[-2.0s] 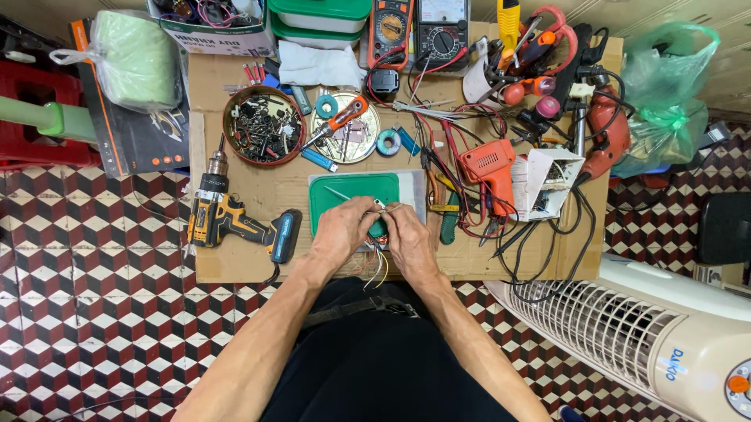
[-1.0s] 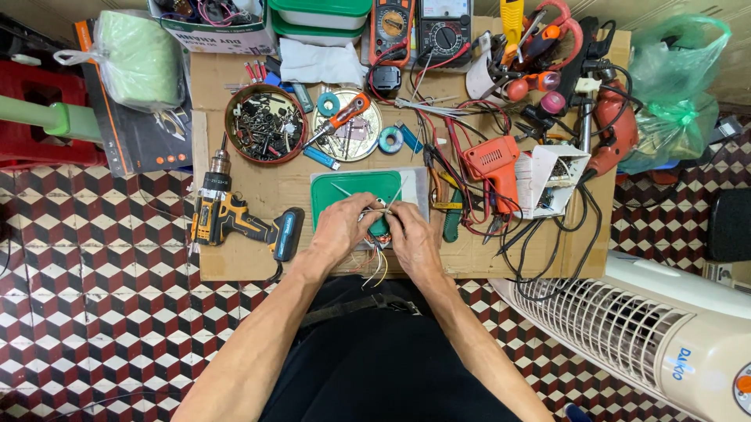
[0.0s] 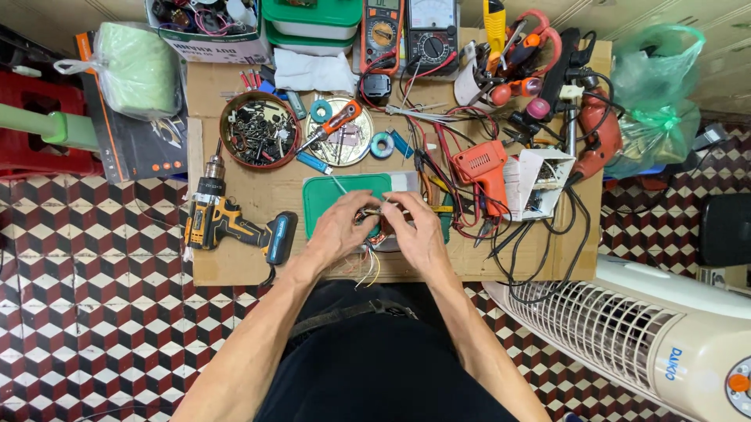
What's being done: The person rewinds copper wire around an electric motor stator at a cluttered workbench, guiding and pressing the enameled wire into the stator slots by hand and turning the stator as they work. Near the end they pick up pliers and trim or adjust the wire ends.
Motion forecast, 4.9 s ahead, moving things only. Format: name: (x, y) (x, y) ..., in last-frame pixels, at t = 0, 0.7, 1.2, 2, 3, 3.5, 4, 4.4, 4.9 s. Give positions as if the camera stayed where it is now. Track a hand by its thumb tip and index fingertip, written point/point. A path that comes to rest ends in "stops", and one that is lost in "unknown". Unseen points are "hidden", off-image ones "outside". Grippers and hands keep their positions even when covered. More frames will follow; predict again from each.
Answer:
copper-wound motor stator: (374, 226) (375, 222) (377, 220) (378, 227) (396, 226) (394, 228) (386, 223) (366, 210) (366, 207)
left hand: (375, 219)/(376, 203) (374, 209)/(376, 206) (378, 209)/(378, 204) (352, 218)/(356, 219) (366, 212)/(379, 230) (371, 214)/(379, 234) (375, 218)/(367, 214) (356, 206)/(351, 187) (359, 203)/(354, 184)
right hand: (386, 208)/(386, 196) (386, 184)/(382, 174) (394, 178)/(393, 170) (400, 219)/(393, 217) (418, 212)/(416, 208) (413, 210)/(412, 213) (406, 211)/(400, 208) (382, 210)/(386, 202) (378, 187)/(382, 201)

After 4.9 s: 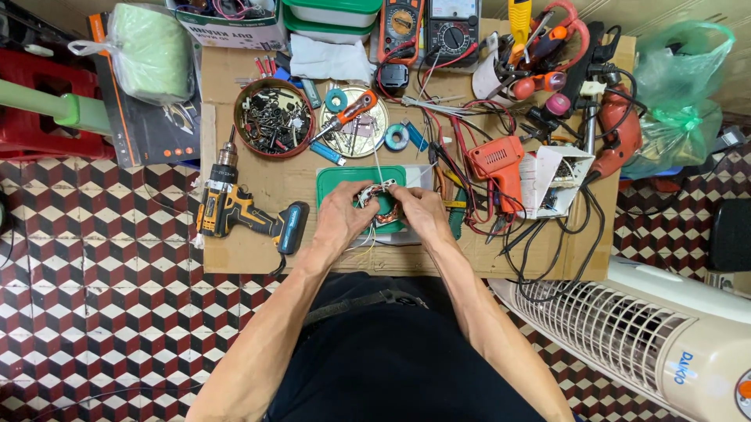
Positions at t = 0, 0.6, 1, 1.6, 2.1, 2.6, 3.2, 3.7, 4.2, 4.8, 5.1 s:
copper-wound motor stator: (380, 205) (379, 205) (384, 193) (389, 199) (394, 199) (374, 204) (376, 210) (371, 205) (365, 215) (364, 211) (371, 213)
left hand: (374, 201)/(369, 181) (374, 202)/(368, 184) (376, 208)/(369, 172) (376, 224)/(373, 181) (379, 221)/(382, 180) (370, 199)/(374, 168) (372, 203)/(378, 176) (374, 234)/(371, 215) (378, 243)/(364, 227) (392, 207)/(369, 207) (380, 221)/(371, 217)
right hand: (393, 185)/(396, 199) (391, 186)/(390, 203) (395, 203)/(406, 185) (400, 228)/(419, 183) (403, 228)/(420, 176) (387, 208)/(387, 191) (420, 247)/(420, 231) (480, 185)/(472, 180) (407, 148)/(422, 143) (446, 179)/(444, 185) (444, 204)/(440, 193)

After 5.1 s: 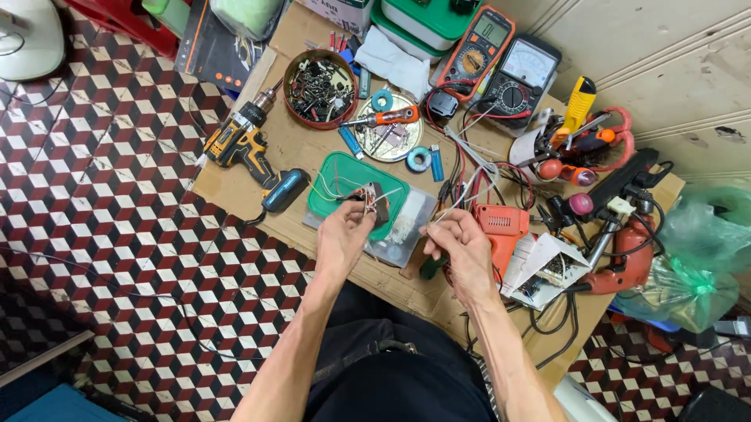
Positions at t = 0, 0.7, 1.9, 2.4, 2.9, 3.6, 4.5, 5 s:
copper-wound motor stator: (368, 205) (359, 212) (357, 215) (357, 211) (353, 206) (357, 208) (375, 195) (386, 192)
metal snips with loop handle: (460, 199) (407, 207) (394, 216) (404, 213) (396, 226) (403, 226) (424, 224) (432, 222)
left hand: (372, 216)/(368, 210) (353, 229)/(346, 220) (338, 217)/(344, 220) (337, 216)/(345, 221) (333, 223)/(344, 221) (338, 227)/(351, 226) (367, 198)/(372, 200) (378, 193)/(381, 195)
right hand: (435, 227)/(437, 217) (366, 217)/(371, 212) (359, 222)/(362, 217) (364, 218)/(366, 214) (360, 224)/(363, 220) (363, 227)/(367, 225) (388, 208)/(390, 206) (398, 203)/(401, 202)

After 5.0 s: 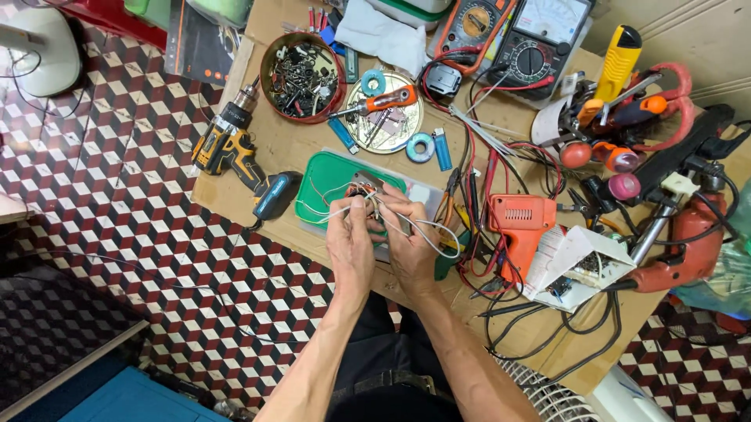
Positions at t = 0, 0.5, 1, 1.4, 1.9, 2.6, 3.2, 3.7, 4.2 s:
copper-wound motor stator: (368, 199) (372, 209) (376, 217) (376, 217) (375, 222) (378, 222) (373, 220) stops
metal snips with loop handle: (421, 230) (428, 219) (449, 207) (449, 196) (452, 234) (449, 239) (442, 248) (433, 254) (396, 272)
left hand: (359, 203)/(365, 202) (361, 213)/(371, 216) (368, 234)/(377, 236) (372, 243)/(384, 242) (376, 247)/(384, 242) stops
right hand: (382, 211)/(386, 210) (391, 202)/(393, 203) (412, 197)/(418, 194) (404, 197)/(410, 192) (406, 239)/(411, 233) (403, 241)/(407, 237) (396, 242)/(397, 239) (389, 244)/(394, 241) (375, 250)/(376, 250)

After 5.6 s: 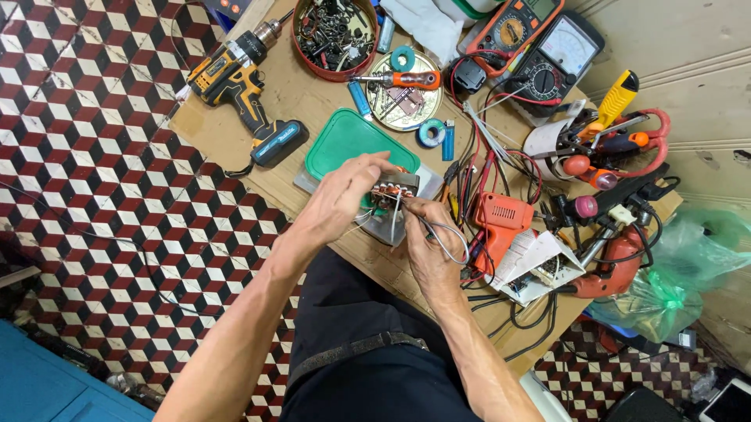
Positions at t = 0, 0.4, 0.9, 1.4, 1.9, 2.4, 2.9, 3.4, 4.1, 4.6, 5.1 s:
metal snips with loop handle: (439, 236) (434, 237) (439, 229) (456, 148) (465, 138) (464, 183) (470, 168) (461, 189) (479, 183) (474, 179) (477, 189)
left hand: (373, 173)/(392, 170) (392, 209)/(395, 190) (390, 202)/(392, 186) (398, 178)/(398, 169) (397, 179)/(401, 164) (399, 183)/(401, 170) (396, 183)/(402, 174) (398, 179)/(406, 162) (406, 180)/(408, 168) (407, 177)/(408, 166) (391, 186)/(401, 165)
right hand: (408, 214)/(409, 207) (408, 213)/(410, 208) (408, 208)/(410, 204) (420, 167)/(424, 169) (421, 166)/(424, 159) (428, 181)/(432, 177) (423, 176)/(428, 174) (429, 182)/(432, 179) (436, 177)/(437, 174) (431, 176)/(434, 173) (443, 180)/(443, 177)

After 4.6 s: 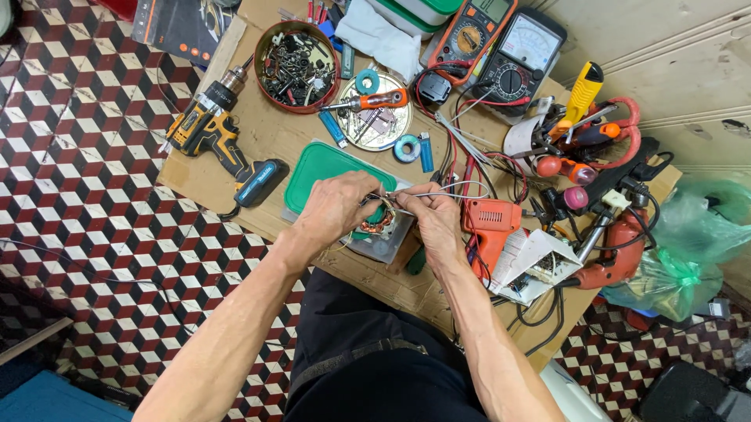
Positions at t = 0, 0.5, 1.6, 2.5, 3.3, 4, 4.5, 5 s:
copper-wound motor stator: (374, 215) (377, 218) (386, 259) (402, 224) (392, 210) stops
left hand: (378, 204)/(377, 193) (368, 213)/(374, 190) (378, 260)/(376, 234) (365, 180)/(393, 190) (366, 169)/(392, 188) (369, 170)/(396, 195) (370, 161)/(397, 201) (370, 170)/(398, 198)
right hand: (403, 197)/(406, 193) (415, 199)/(416, 195) (442, 221)/(448, 189) (436, 218)/(432, 205) (423, 184)/(446, 214) (432, 186)/(449, 216) (433, 188)/(445, 217) (436, 189)/(441, 216)

